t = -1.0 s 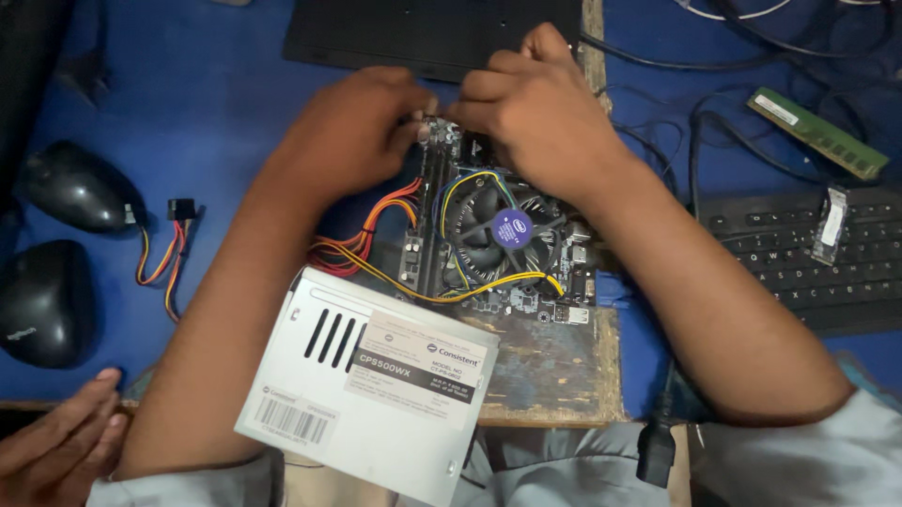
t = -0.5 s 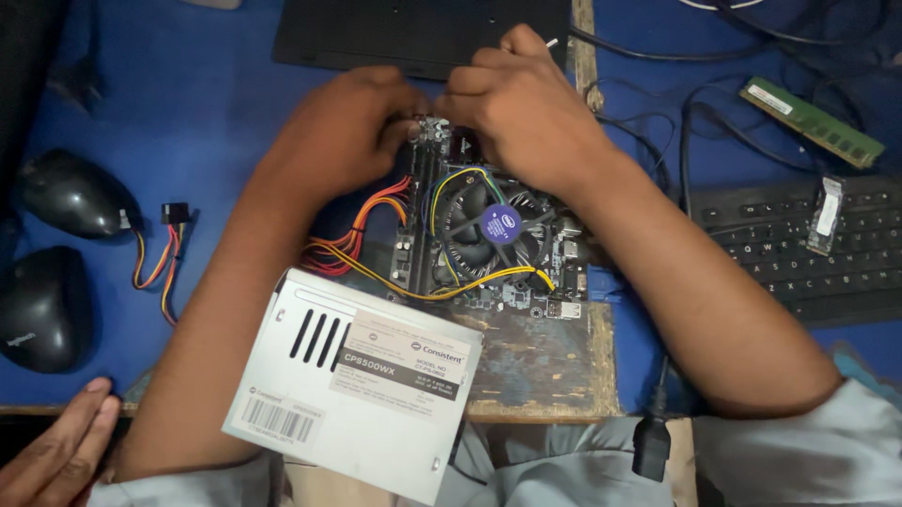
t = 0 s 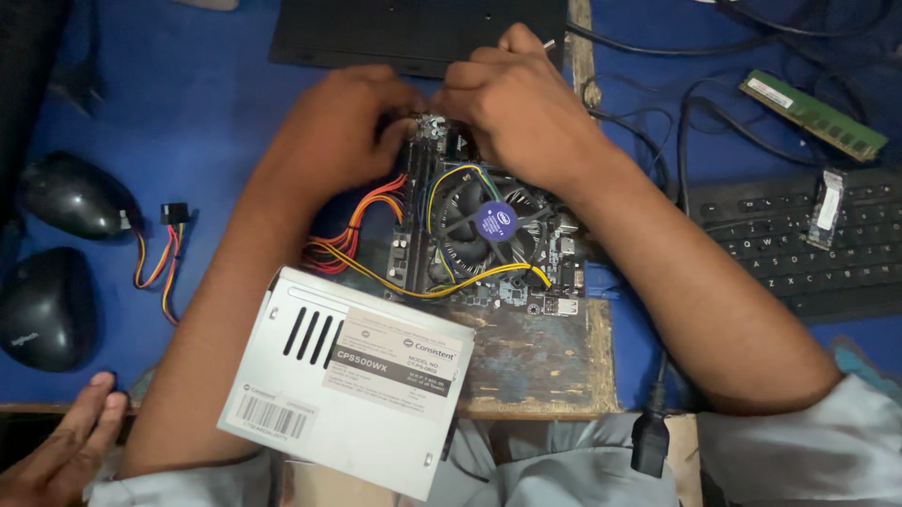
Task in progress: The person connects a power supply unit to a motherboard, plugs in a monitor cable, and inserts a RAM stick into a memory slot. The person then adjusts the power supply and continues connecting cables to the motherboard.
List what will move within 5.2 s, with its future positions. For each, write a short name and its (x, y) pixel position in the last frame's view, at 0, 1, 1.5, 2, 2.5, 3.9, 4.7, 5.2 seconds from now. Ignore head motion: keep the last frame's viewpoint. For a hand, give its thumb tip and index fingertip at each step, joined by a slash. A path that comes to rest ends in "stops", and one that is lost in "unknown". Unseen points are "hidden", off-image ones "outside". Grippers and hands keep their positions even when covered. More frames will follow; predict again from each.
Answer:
metal tweezers with black grip: (545, 46) hidden hidden hidden hidden (489, 54) (494, 51) (499, 51)
left hand: (406, 129)/(416, 110) (409, 131)/(414, 109) (408, 132)/(417, 112) (408, 132)/(415, 115) (410, 131)/(421, 115) (415, 136)/(412, 133) (411, 134)/(428, 131) (414, 121)/(425, 119)
right hand: (470, 121)/(438, 109) (466, 128)/(453, 124) (462, 126)/(455, 125) (459, 130)/(460, 125) (459, 129)/(460, 130) (480, 50)/(484, 48) (489, 46)/(489, 47) (492, 51)/(487, 50)

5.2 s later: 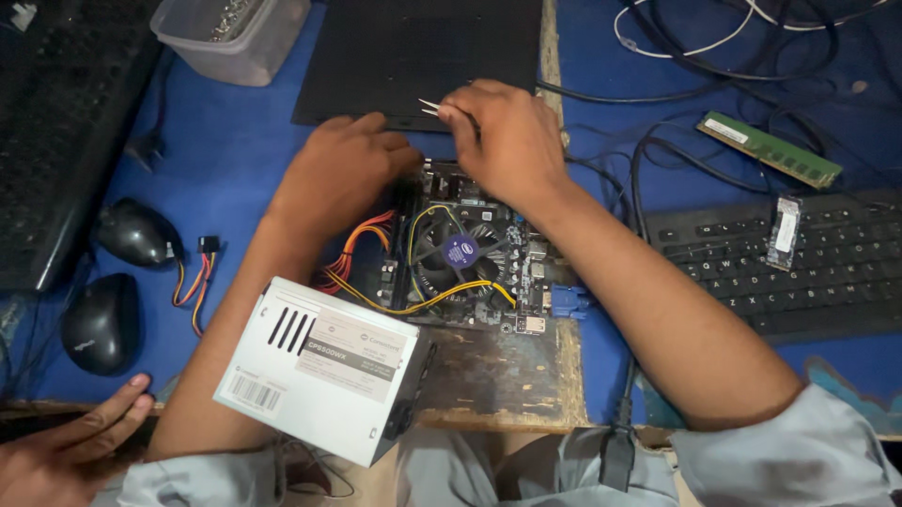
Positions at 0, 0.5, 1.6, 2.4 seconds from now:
left hand: (393, 172)/(404, 170) (390, 145)/(388, 136) (367, 174)/(367, 166) (347, 173)/(365, 154)
right hand: (449, 114)/(447, 113) (434, 110)/(448, 110) (432, 128)/(444, 129) (435, 112)/(445, 119)

